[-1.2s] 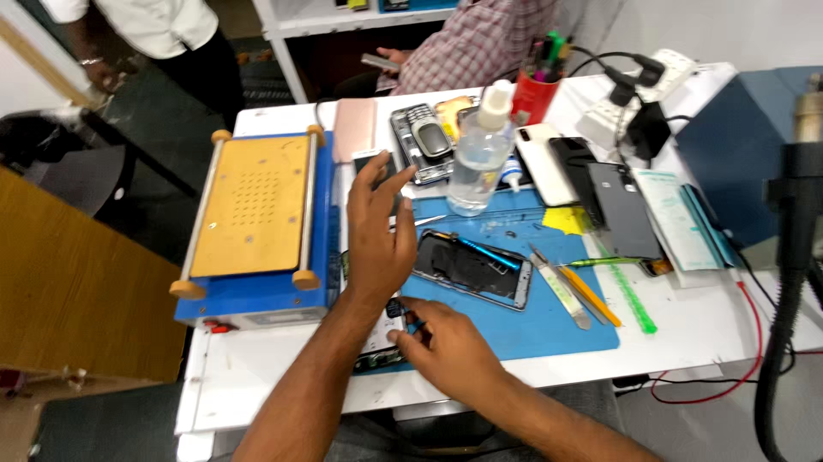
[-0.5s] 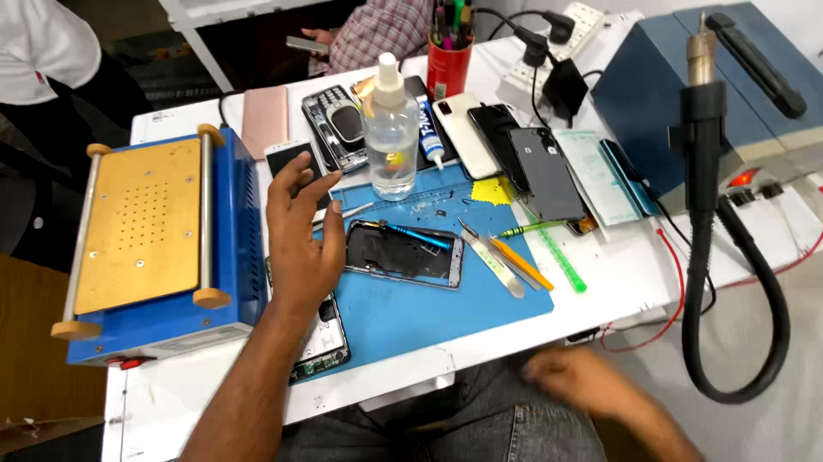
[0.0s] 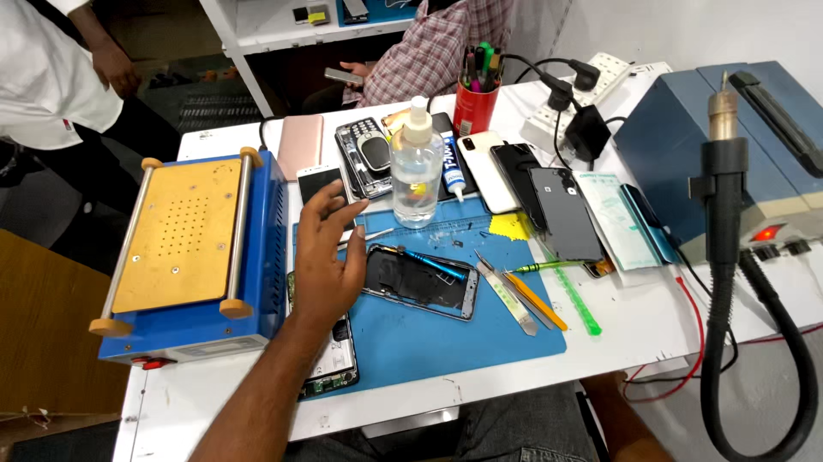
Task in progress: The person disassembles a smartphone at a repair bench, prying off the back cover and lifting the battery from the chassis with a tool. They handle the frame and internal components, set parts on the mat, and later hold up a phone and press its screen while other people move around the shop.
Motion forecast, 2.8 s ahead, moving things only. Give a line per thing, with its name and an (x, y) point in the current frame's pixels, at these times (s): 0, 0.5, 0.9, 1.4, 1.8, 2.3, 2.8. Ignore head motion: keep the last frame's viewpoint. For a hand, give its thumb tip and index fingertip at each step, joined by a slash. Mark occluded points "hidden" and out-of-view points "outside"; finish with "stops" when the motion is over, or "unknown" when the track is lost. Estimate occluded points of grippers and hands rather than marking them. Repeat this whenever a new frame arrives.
black smartphone with working screen: hidden hidden (611, 406) (617, 438) (624, 448) (612, 438) outside
left hand: (360, 230)/(366, 206) (361, 230)/(367, 206) (353, 240)/(360, 215) (351, 242)/(356, 218) stops
right hand: (564, 325)/(575, 329) (562, 318)/(578, 326) (641, 359)/(587, 355) (664, 422)/(583, 406) (674, 436)/(596, 413) outside/(597, 416) outside/(591, 443)

